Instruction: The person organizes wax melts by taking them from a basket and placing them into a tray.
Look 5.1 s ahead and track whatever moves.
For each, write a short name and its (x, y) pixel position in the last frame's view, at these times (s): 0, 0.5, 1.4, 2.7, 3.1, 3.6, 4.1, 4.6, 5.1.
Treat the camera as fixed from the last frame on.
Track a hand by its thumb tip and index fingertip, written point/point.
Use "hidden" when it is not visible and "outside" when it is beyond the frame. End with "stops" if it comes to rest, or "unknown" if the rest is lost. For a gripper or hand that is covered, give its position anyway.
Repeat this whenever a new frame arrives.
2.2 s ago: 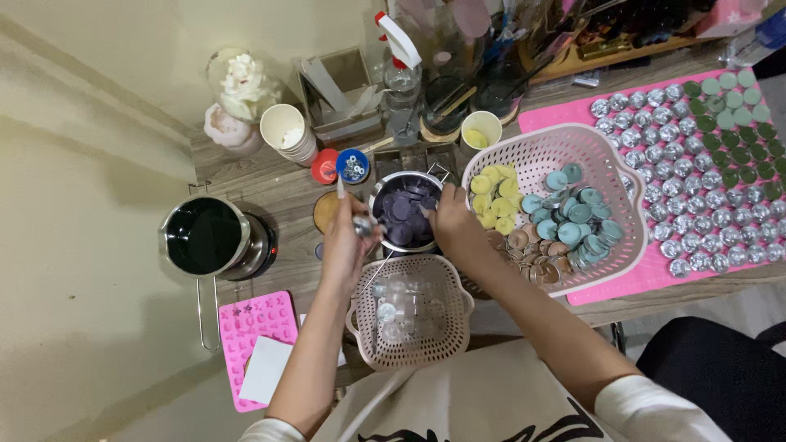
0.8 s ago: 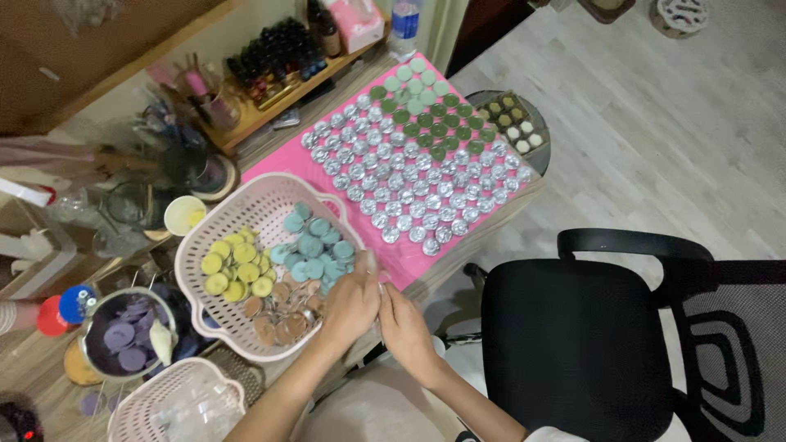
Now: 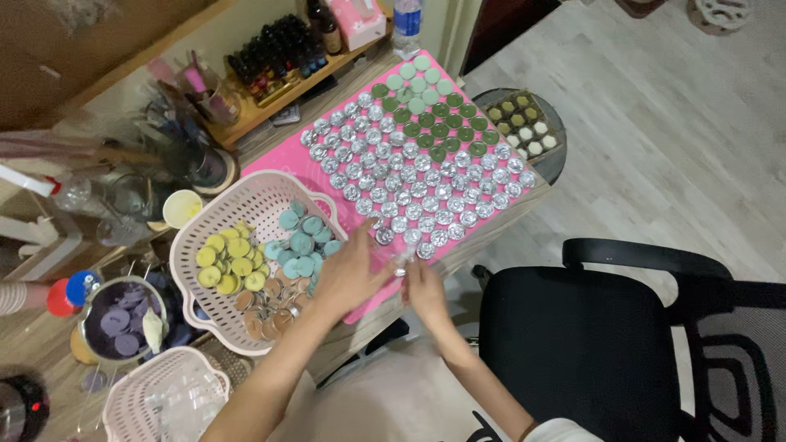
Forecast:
purple tealight in a clear cup: (403, 262) (402, 262) (397, 262) (412, 248) (399, 261) stops
purple tealight in a clear cup: (93, 381) (93, 381) (93, 381) (93, 381) (93, 381) (93, 381) (84, 404) (65, 382) (76, 341)
small scraping tool with a cream handle: (152, 328) (152, 328) (152, 328) (152, 328) (152, 328) (145, 337) (150, 321) (165, 329) (128, 339)
left hand: (402, 258)/(372, 217) (299, 237)/(303, 236) (197, 245)/(237, 239) (152, 305)/(171, 301) outside (85, 423)/(60, 426) (105, 394)/(84, 400) (51, 389)/(82, 364) (57, 349)/(94, 334)
right hand: (411, 268)/(406, 279) (408, 264)/(399, 272) (394, 267)/(392, 275) (401, 261)/(427, 236) (264, 294)/(264, 265) (141, 348)/(165, 305) (172, 342)/(164, 309) (166, 324)/(176, 331) (130, 350)/(143, 359)

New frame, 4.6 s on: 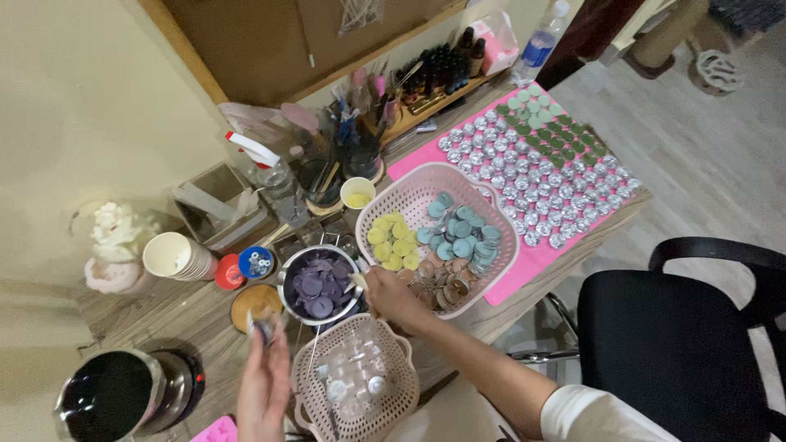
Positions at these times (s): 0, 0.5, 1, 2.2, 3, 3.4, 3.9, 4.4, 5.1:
purple tealight in a clear cup: (263, 329) (281, 289) (294, 289) (300, 285) (301, 280) (258, 300) hidden hidden (269, 317)
small scraping tool with a cream handle: (356, 281) (346, 280) (322, 302) (318, 301) (328, 292) (335, 292) (335, 292) (344, 278) (335, 287)
left hand: (250, 335)/(264, 319) (261, 296)/(282, 288) (275, 291)/(290, 277) (286, 288)/(293, 274) (291, 289)/(294, 268) (238, 293)/(254, 278) (306, 308)/(295, 274) (299, 316)/(264, 270) (247, 319)/(249, 305)
right hand: (365, 273)/(361, 285) (352, 287)/(354, 300) (327, 308)/(335, 308) (325, 308)/(331, 308) (333, 295)/(335, 297) (340, 293)/(346, 299) (338, 291)/(345, 299) (347, 278)/(358, 282) (328, 301)/(332, 270)

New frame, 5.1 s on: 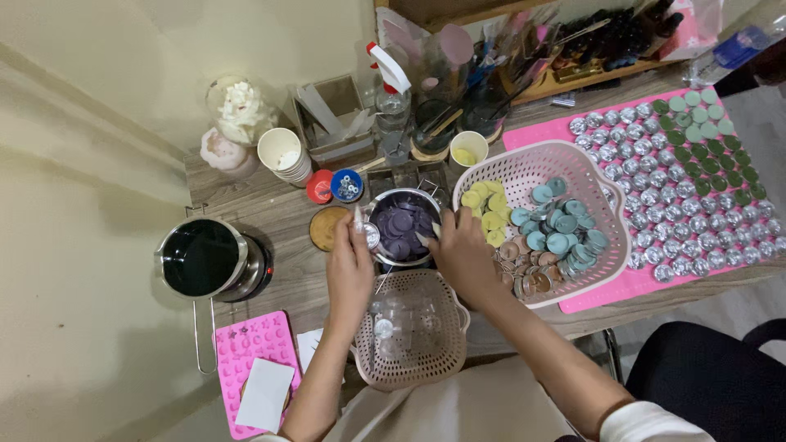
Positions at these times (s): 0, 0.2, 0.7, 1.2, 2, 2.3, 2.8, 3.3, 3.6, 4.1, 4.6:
purple tealight in a clear cup: (368, 235) (407, 245) (502, 276) (652, 291) (646, 279) stops
purple tealight in a clear cup: (342, 277) (342, 277) (342, 277) (342, 277) (342, 277) (342, 277) (342, 277) (342, 277) (334, 284) (327, 250) (379, 224)
left hand: (358, 229)/(359, 217) (397, 239)/(397, 220) (512, 271)/(497, 226) (576, 239)/(562, 200) (579, 232)/(565, 226) (538, 238)/(524, 228) (339, 279)/(324, 277) (347, 280)/(316, 268) (343, 288)/(329, 277) (316, 247)/(324, 240) (360, 219)/(379, 213)
right hand: (429, 242)/(443, 213) (431, 284)/(440, 226) (518, 295)/(536, 258) (659, 294)/(686, 289) (657, 290)/(686, 281) (651, 289)/(684, 283) (624, 260)/(654, 235) (424, 242)/(437, 203) (435, 231)/(443, 211) (442, 242)/(449, 237) (430, 253)/(429, 255)

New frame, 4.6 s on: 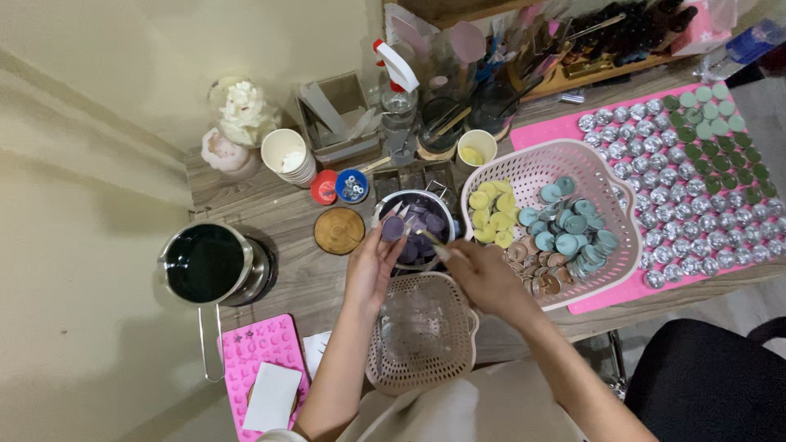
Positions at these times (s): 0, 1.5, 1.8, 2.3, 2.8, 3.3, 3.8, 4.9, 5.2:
purple tealight in a clear cup: (393, 228) (414, 220) (410, 215) (417, 219) (413, 218) (409, 217) (393, 211) (390, 211) (405, 222)
small scraping tool with a cream handle: (437, 244) (428, 244) (431, 236) (442, 240) (436, 240) (433, 241) (441, 238) (436, 234) (429, 228)
left hand: (374, 224)/(392, 217) (405, 221)/(414, 209) (402, 226)/(407, 199) (412, 233)/(416, 203) (409, 226)/(415, 202) (398, 215)/(412, 206) (390, 209)/(395, 194) (378, 206)/(387, 196) (390, 212)/(407, 216)
right hand: (447, 259)/(445, 260) (434, 248)/(436, 254) (438, 239)/(437, 253) (452, 244)/(450, 261) (445, 245)/(438, 262) (443, 250)/(439, 247) (451, 245)/(454, 242) (449, 248)/(447, 231) (438, 244)/(438, 221)

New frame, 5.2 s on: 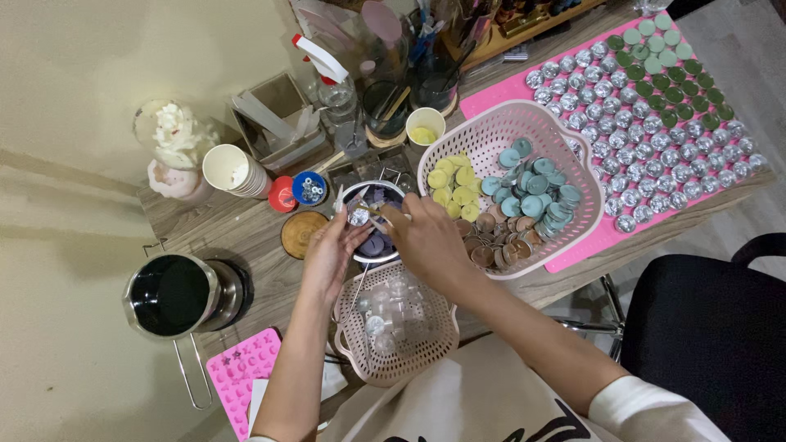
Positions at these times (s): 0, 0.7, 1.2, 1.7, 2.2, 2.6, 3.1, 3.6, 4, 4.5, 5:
purple tealight in a clear cup: (359, 216) (357, 213) (338, 208) (322, 230) (320, 237) (322, 242) (325, 244) (326, 244) (334, 239) (379, 237) (400, 237)
small scraping tool with a cream handle: (382, 217) (402, 229) (411, 219) (401, 221) (392, 195) (402, 204) (389, 194) (399, 212) (387, 235) hidden hidden
left hand: (341, 210)/(360, 210) (368, 228)/(346, 191) (334, 215)/(335, 202) (302, 234)/(321, 227) (300, 241)/(318, 235) (305, 245)/(319, 238) (309, 248)/(322, 240) (305, 250)/(326, 242) (332, 249)/(329, 231) (383, 256)/(344, 226) (402, 254)/(381, 237)
right hand: (389, 232)/(384, 210) (404, 237)/(404, 218) (411, 227)/(416, 211) (394, 219)/(406, 208) (390, 201)/(391, 190) (398, 210)/(404, 200) (385, 196)/(385, 186) (401, 213)/(406, 200) (384, 249)/(383, 221) (399, 226)/(378, 240) (419, 236)/(398, 242)

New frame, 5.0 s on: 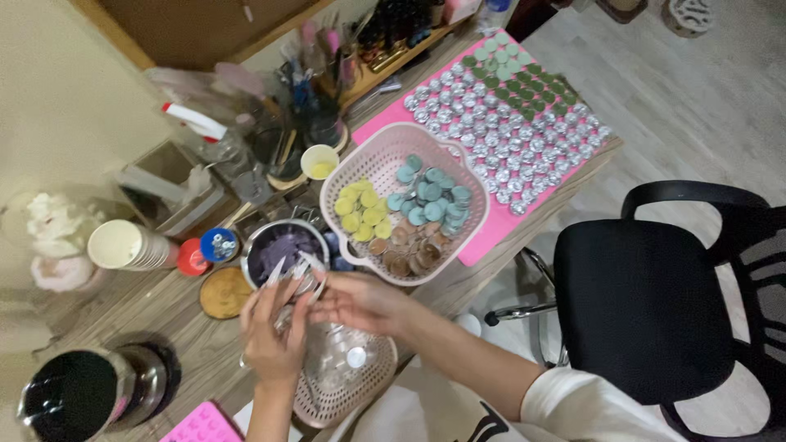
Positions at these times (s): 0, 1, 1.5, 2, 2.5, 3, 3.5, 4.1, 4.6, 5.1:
purple tealight in a clear cup: (302, 277) (475, 102) (401, 108) (398, 108) stops
large pink basket of colored wax discs: (404, 204) (404, 204) (404, 204) (404, 204) (403, 201) (401, 193) (399, 193) (464, 231) (414, 302) (393, 313)
small pink basket of clear cups: (340, 366) (340, 366) (340, 366) (340, 366) (340, 366) (340, 366) (326, 348) (337, 382) outside outside
left hand: (306, 294)/(274, 284) (396, 201)/(389, 193) (410, 208)/(392, 202) (412, 200)/(379, 194) (400, 229)/(387, 225) (356, 353)/(332, 358) (334, 399)/outside outside/(357, 437) outside outside
right hand: (321, 272)/(304, 283) (476, 103)/(478, 84) (406, 114)/(397, 94) (408, 113)/(401, 87) (444, 154)/(440, 144) (446, 159)/(452, 164) (450, 166)/(462, 176) (530, 223)/(518, 221) (472, 273)/(491, 276) (448, 273)/(461, 281)

